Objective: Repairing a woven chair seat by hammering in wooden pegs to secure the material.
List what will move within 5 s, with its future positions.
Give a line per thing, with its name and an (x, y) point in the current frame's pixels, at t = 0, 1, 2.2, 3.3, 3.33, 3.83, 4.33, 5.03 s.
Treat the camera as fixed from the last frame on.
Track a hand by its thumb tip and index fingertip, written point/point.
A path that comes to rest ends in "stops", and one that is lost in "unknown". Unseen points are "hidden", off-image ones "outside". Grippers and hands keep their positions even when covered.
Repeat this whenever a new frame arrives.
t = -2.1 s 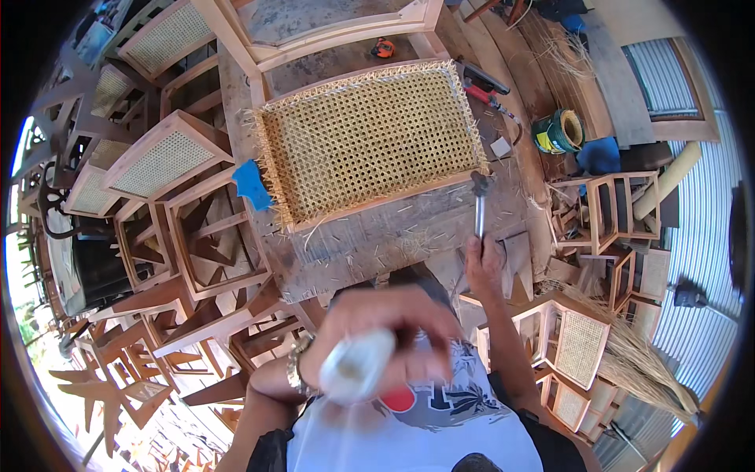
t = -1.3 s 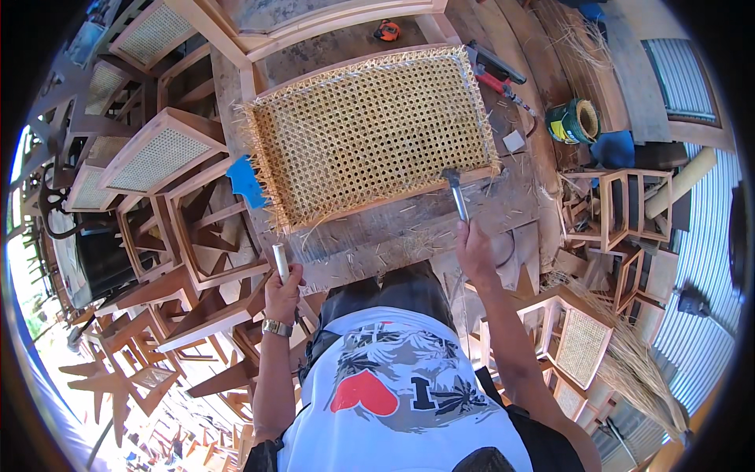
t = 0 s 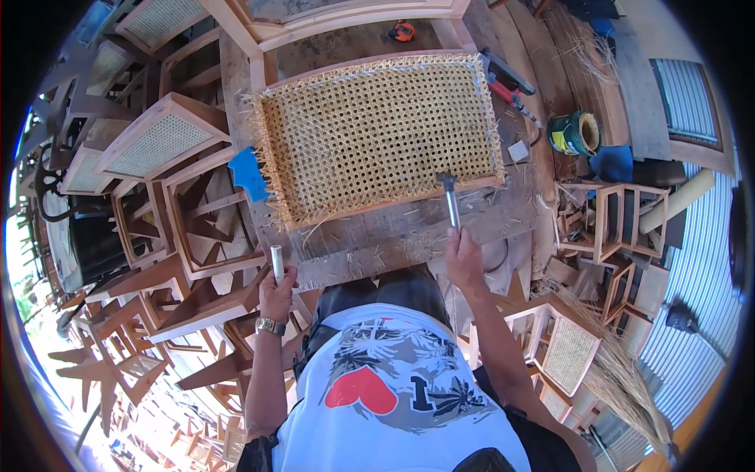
metal hammer: (453, 210) (473, 214) (432, 240) stops
white-handled chisel: (278, 264) (281, 269) (338, 330) (322, 324) (324, 321) (320, 316) (319, 316) (327, 325)
red and grey pneumatic nail gun: (504, 81) (504, 81) (498, 72) (566, 201) (583, 205) (518, 208) (477, 203) (478, 208)
left hand: (293, 271)/(293, 274) (295, 273)/(293, 276) (349, 326)/(349, 330) (333, 324)/(333, 332) (333, 323)/(334, 331) (329, 316)/(329, 324) (329, 316)/(329, 322) (332, 323)/(332, 328)
right hand: (450, 233)/(455, 239) (465, 235)/(465, 244) (498, 98)/(496, 84) (568, 220)/(569, 200) (578, 223)/(581, 206) (521, 230)/(524, 230) (476, 230)/(481, 223) (475, 233)/(486, 223)

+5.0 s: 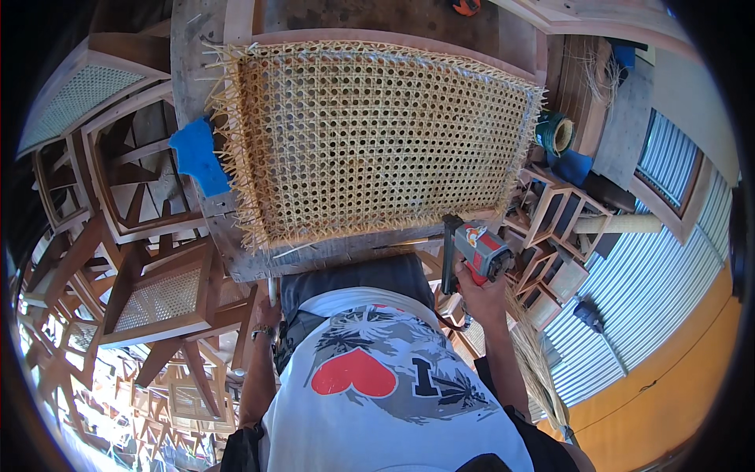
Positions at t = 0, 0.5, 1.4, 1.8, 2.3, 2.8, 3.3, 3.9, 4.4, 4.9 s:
metal hammer: (409, 243) (409, 243) (409, 243) (409, 243) (409, 243) (409, 243) (409, 243) (409, 243) (415, 258) (463, 230)
white-handled chisel: (272, 291) (271, 293) (270, 292) (271, 295) (270, 289) hidden hidden (297, 305) (291, 294) (292, 294)
red and grey pneumatic nail gun: (475, 250) (470, 250) (470, 245) (465, 243) (462, 261) (523, 241) (533, 113) (535, 139) stops
left hand: (279, 291)/(277, 293) (278, 292)/(276, 293) (278, 291)/(276, 296) (276, 296)/(280, 296) (278, 289)/(279, 295) (268, 294)/(261, 289) (289, 314)/(282, 313) (309, 308)/(301, 310) (303, 297)/(298, 300) (303, 297)/(299, 301)
right hand: (460, 263)/(469, 250) (455, 264)/(462, 252) (454, 261)/(456, 252) (449, 267)/(452, 262) (444, 282)/(452, 268) (512, 245)/(512, 242) (509, 114)/(521, 98) (491, 227)/(491, 221) (420, 263)/(424, 256) (461, 245)/(461, 246)

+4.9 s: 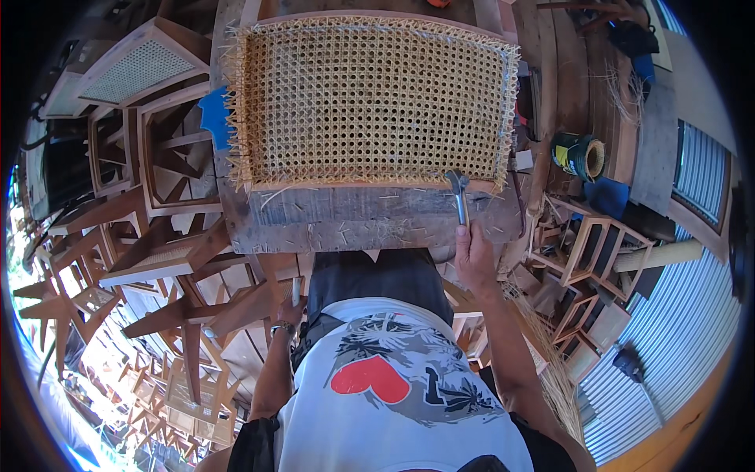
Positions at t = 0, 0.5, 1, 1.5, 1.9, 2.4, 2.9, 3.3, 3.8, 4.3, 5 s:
metal hammer: (461, 208) (459, 206) (452, 202) (444, 198) (450, 196) (426, 198) (439, 197) (413, 198) (418, 191) (429, 234) (408, 210)
white-handled chisel: (296, 291) (297, 291) (302, 292) (304, 294) (300, 295) (301, 294) (302, 292) (301, 292) (300, 290) (272, 304) (334, 301)
left hand: (305, 296)/(302, 302) (308, 296)/(305, 302) (308, 297)/(308, 301) (309, 298)/(307, 304) (307, 300)/(306, 306) (307, 298)/(307, 304) (307, 298)/(306, 302) (307, 298)/(306, 304) (307, 296)/(308, 302) (284, 308)/(280, 310) (342, 308)/(336, 307)
right hand: (462, 228)/(465, 235) (458, 227)/(461, 233) (451, 221)/(456, 229) (445, 218)/(449, 225) (445, 218)/(448, 226) (435, 219)/(443, 224) (432, 218)/(438, 224) (422, 215)/(429, 220) (417, 213)/(426, 217) (451, 244)/(458, 243) (433, 220)/(427, 206)

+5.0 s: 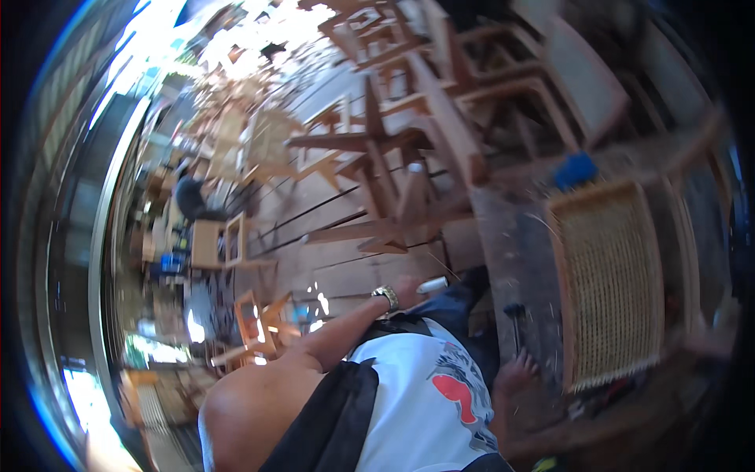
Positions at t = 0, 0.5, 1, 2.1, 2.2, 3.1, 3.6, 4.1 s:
metal hammer: (517, 334) (531, 332) (520, 323) (516, 316) (514, 316) (506, 343) (503, 356) (502, 344)
white-handled chisel: (429, 287) (385, 282) (272, 75) (496, 259) (521, 299) (592, 345) (538, 237) (509, 263)
left hand: (426, 295)/(422, 289) (392, 287)/(391, 296) (264, 79)/(258, 76) (501, 272)/(508, 268) (518, 305)/(532, 301) (592, 323)/(605, 337) (531, 236)/(555, 235) (507, 255)/(522, 257)
right hand: (513, 356)/(523, 348) (517, 341)/(528, 349) (509, 328)/(516, 341) (510, 332)/(523, 334) (511, 337)/(522, 339) (504, 361)/(518, 359) (506, 370)/(516, 368) (493, 344)/(489, 356)

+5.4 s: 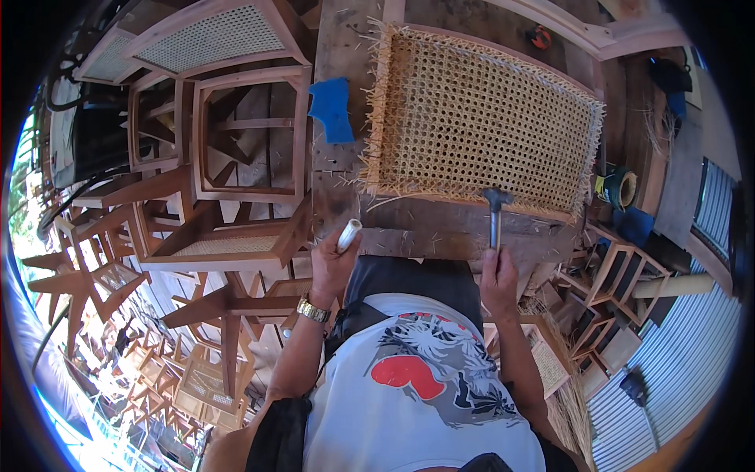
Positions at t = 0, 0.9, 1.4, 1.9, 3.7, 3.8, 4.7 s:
metal hammer: (495, 227) (476, 242) (476, 242) (450, 238) (587, 235) (587, 235) (592, 228)
white-handled chisel: (348, 237) (350, 225) (406, 247) (344, 270) (557, 165) (558, 165) (555, 176)
left hand: (359, 237)/(354, 237) (367, 225)/(359, 212) (422, 250)/(402, 231) (352, 264)/(355, 259) (562, 186)/(560, 176) (562, 186)/(560, 176) (556, 198)/(558, 186)
right hand: (485, 253)/(487, 261) (580, 206)/(584, 198) (599, 160)/(597, 155) (472, 255)/(463, 243) (577, 252)/(574, 258) (577, 252)/(574, 258) (586, 249)/(584, 256)

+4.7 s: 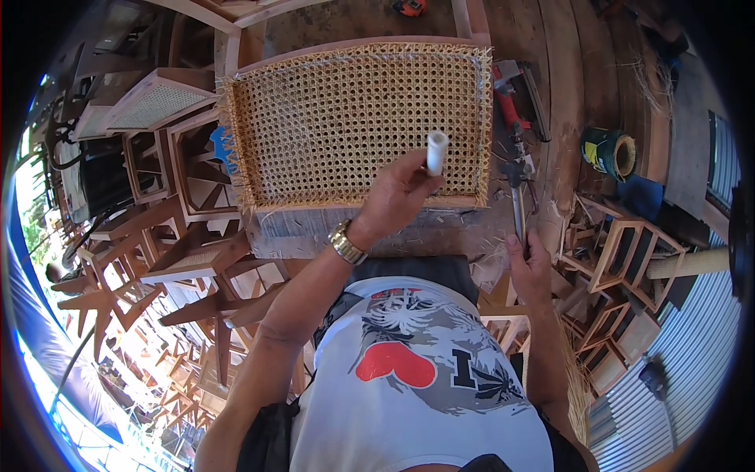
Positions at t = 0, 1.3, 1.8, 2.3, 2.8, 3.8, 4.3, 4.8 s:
metal hammer: (518, 210) (535, 243) (591, 233) (535, 224) (531, 226) (520, 232) (600, 228) (559, 221)
white-handled chisel: (435, 157) (457, 186) (500, 303) (409, 154) (431, 158) (468, 194) (405, 147) (425, 158)
left hand: (441, 183)/(442, 168) (449, 199)/(454, 177) (472, 297)/(492, 286) (420, 178)/(420, 166) (439, 180)/(436, 171) (458, 211)/(469, 192) (420, 174)/(421, 161) (429, 180)/(428, 167)
right hand: (512, 238)/(514, 246) (516, 267)/(524, 262) (569, 255)/(560, 258) (526, 250)/(524, 264) unknown

